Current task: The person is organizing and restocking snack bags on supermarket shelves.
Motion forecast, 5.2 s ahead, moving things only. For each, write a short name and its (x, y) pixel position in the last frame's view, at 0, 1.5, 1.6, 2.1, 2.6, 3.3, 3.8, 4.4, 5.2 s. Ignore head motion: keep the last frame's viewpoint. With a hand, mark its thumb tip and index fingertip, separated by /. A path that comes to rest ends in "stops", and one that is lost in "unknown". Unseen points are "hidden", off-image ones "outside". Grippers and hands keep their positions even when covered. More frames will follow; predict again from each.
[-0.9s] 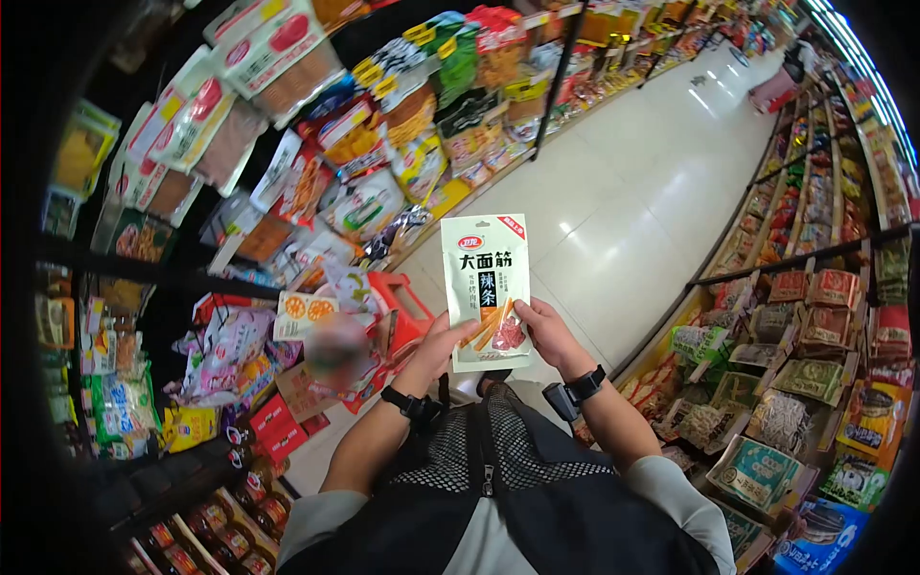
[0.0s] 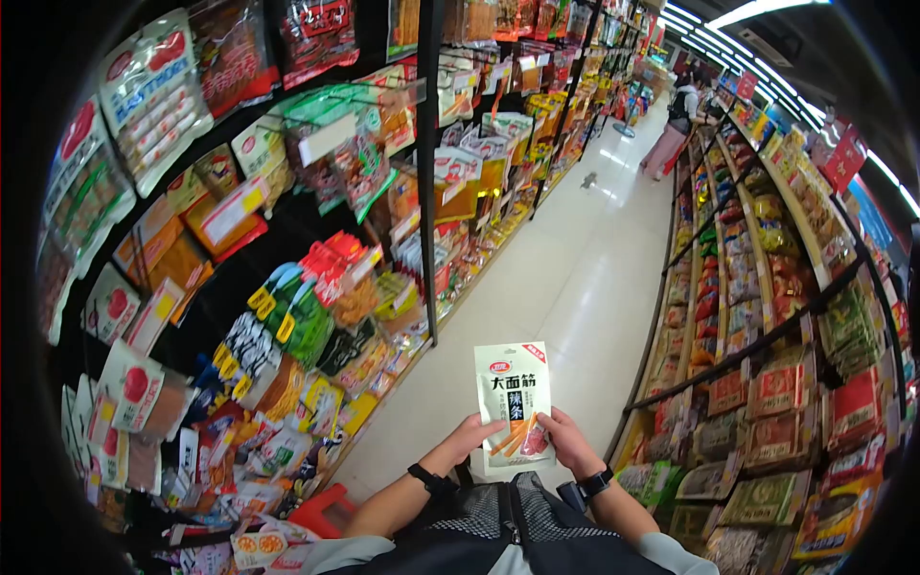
white spicy gluten strip snack bag: (515, 407) (536, 79) (532, 75) (533, 71) (539, 67) (537, 63) (530, 67) (531, 70) (491, 70)
left hand: (504, 423)/(510, 417) (521, 88)/(516, 75) (517, 84)/(511, 74) (516, 85)/(508, 77) (519, 83)/(506, 75) (511, 73)/(503, 58) (499, 73)/(490, 58) (502, 72)/(494, 70) (464, 78)/(446, 76)
right hand: (540, 414)/(529, 412) (537, 109)/(527, 108) (533, 104)/(522, 103) (532, 108)/(521, 110) (535, 107)/(527, 110) (526, 101)/(516, 103) (519, 95)/(510, 96) (528, 100)/(518, 101) (489, 83)/(482, 86)

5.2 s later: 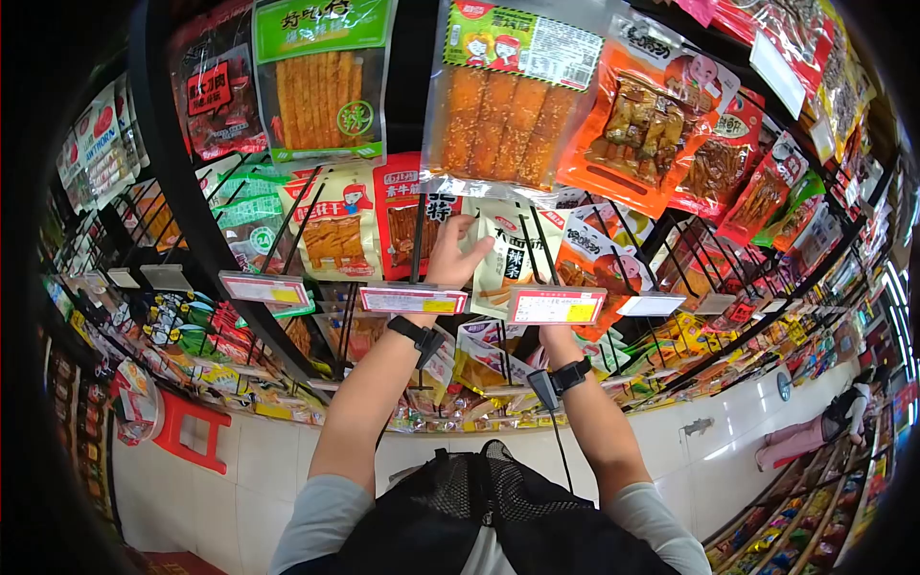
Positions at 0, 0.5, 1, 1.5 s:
white spicy gluten strip snack bag: (515, 262) (504, 256) (490, 254) (490, 254)
left hand: (490, 242)/(471, 218) (500, 259)/(484, 238) (429, 266)/(422, 251) (394, 235)/(376, 217)
right hand: (546, 276)/(536, 272) (542, 305)/(544, 296) (437, 287)/(431, 268) (451, 247)/(467, 218)

